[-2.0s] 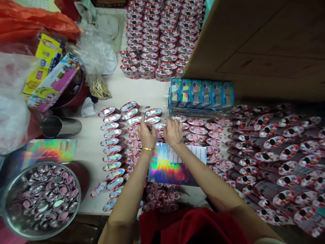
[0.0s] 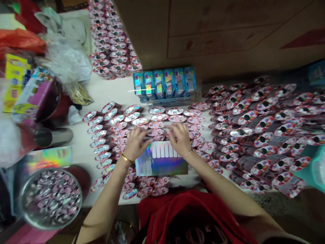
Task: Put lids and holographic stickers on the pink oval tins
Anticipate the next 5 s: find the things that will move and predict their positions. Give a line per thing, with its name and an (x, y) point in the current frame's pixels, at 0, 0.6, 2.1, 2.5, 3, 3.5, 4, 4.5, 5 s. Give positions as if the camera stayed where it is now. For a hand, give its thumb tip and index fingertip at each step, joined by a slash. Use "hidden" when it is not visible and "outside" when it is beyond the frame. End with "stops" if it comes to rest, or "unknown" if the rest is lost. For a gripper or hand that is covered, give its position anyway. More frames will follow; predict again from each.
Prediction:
holographic sticker sheet: (161, 159) (170, 161) (156, 157) (156, 157) (156, 157) (156, 157) (156, 157) (155, 160) (166, 173)
holographic sticker strip: hidden hidden (121, 148) (114, 129) (116, 129) (111, 139) (120, 135) stops
left hand: (153, 138)/(152, 133) (152, 152)/(154, 148) (116, 149)/(103, 141) (111, 132)/(95, 126) (113, 131)/(100, 125) (107, 140)/(107, 142) (118, 136)/(114, 135) (136, 148)/(136, 147) (147, 166)/(149, 162)
right hand: (167, 129)/(166, 126) (157, 142)/(156, 144) (129, 144)/(133, 147) (120, 127)/(123, 129) (124, 125)/(120, 118) (118, 135)/(124, 139) (127, 133)/(127, 129) (140, 142)/(142, 137) (150, 145)/(152, 147)

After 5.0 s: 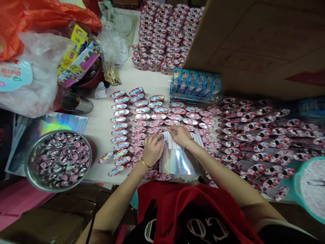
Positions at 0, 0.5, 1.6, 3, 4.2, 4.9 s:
holographic sticker sheet: (179, 155) (185, 154) (191, 145) (191, 145) (191, 145) (195, 146)
holographic sticker strip: hidden hidden (158, 119) (201, 115) (212, 107) (213, 109)
left hand: (164, 145)/(166, 142) (166, 138)/(168, 125) (153, 118)/(141, 111) (201, 114)/(194, 116) (210, 105)/(208, 107) (179, 129)/(178, 125)
right hand: (169, 129)/(169, 132) (175, 132)/(175, 136) (163, 117)/(164, 121) (212, 113)/(205, 120) (221, 107)/(216, 108) (195, 125)/(192, 121)

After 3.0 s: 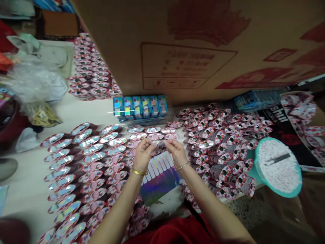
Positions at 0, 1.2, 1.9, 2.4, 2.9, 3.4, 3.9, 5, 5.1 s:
holographic sticker sheet: (156, 178) (156, 178) (166, 173) (164, 172) (157, 180) (133, 243) outside outside outside
holographic sticker strip: (158, 142) (174, 124) stops
left hand: (157, 142)/(152, 144) (170, 123)/(169, 125) (142, 162)/(141, 157) (141, 181)/(139, 177) (138, 195)/(135, 186) outside outside outside outside
right hand: (167, 138)/(165, 144) (180, 122)/(177, 123) (157, 152)/(155, 148) (147, 158)/(147, 159) (149, 158)/(148, 160) outside/(127, 201) outside (228, 232)/(204, 195) outside/(205, 185)

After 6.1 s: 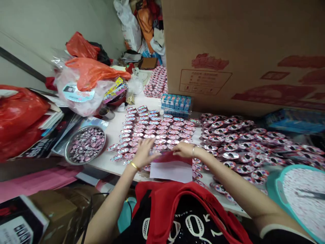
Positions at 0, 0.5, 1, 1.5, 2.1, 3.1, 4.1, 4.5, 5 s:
holographic sticker sheet: (172, 165) (175, 158) (175, 155) stops
left hand: (159, 151)/(157, 144) (172, 138)/(172, 138) (185, 131)/(187, 133) (187, 137)/(188, 138) (181, 132)/(185, 124) (136, 125)/(129, 120) (132, 122)/(130, 121) (134, 128)/(132, 130) (136, 130)/(134, 130)
right hand: (174, 153)/(176, 157) (183, 133)/(185, 137) (188, 130)/(189, 135) (187, 130)/(187, 134) (186, 130)/(186, 133) (144, 125)/(145, 128) (141, 124)/(144, 122) (140, 128)/(140, 131) (142, 131)/(144, 128)

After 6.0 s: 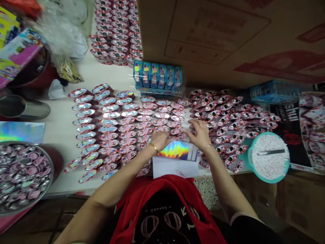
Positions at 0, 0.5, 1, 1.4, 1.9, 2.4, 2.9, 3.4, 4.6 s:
holographic sticker sheet: (176, 156) (171, 156) (166, 148) (169, 142) (172, 142) (167, 135) (169, 132) stops
holographic sticker strip: hidden hidden hidden hidden hidden (141, 126) (107, 142) (110, 139) (112, 146)
left hand: (172, 138)/(168, 138) (167, 142)/(165, 141) (158, 123)/(160, 121) (167, 132)/(168, 132) (167, 120)/(173, 108) (148, 125)/(134, 112) (102, 142)/(86, 134) (105, 139)/(95, 130) (107, 146)/(105, 147)
right hand: (184, 129)/(188, 124) (174, 131)/(175, 126) (164, 121)/(169, 127) (173, 115)/(176, 120) (179, 112)/(179, 117) (175, 114)/(179, 107) (114, 138)/(116, 141) (114, 137)/(115, 137) (117, 144)/(118, 144)

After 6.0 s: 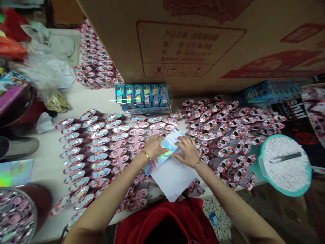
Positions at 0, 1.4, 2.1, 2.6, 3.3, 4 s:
holographic sticker sheet: (170, 166) (164, 164) (170, 169) (162, 163) stops
holographic sticker strip: hidden hidden (139, 153) (115, 153) (116, 148) (119, 154)
left hand: (167, 146)/(164, 139) (157, 147)/(155, 136) (135, 154)/(119, 144) (109, 156)/(92, 152) (108, 151)/(98, 146) (112, 158)/(112, 159)
right hand: (172, 152)/(175, 144) (167, 136)/(167, 139) (163, 140)/(163, 135) (122, 148)/(124, 150) (123, 143)/(121, 135) (123, 150)/(126, 152)

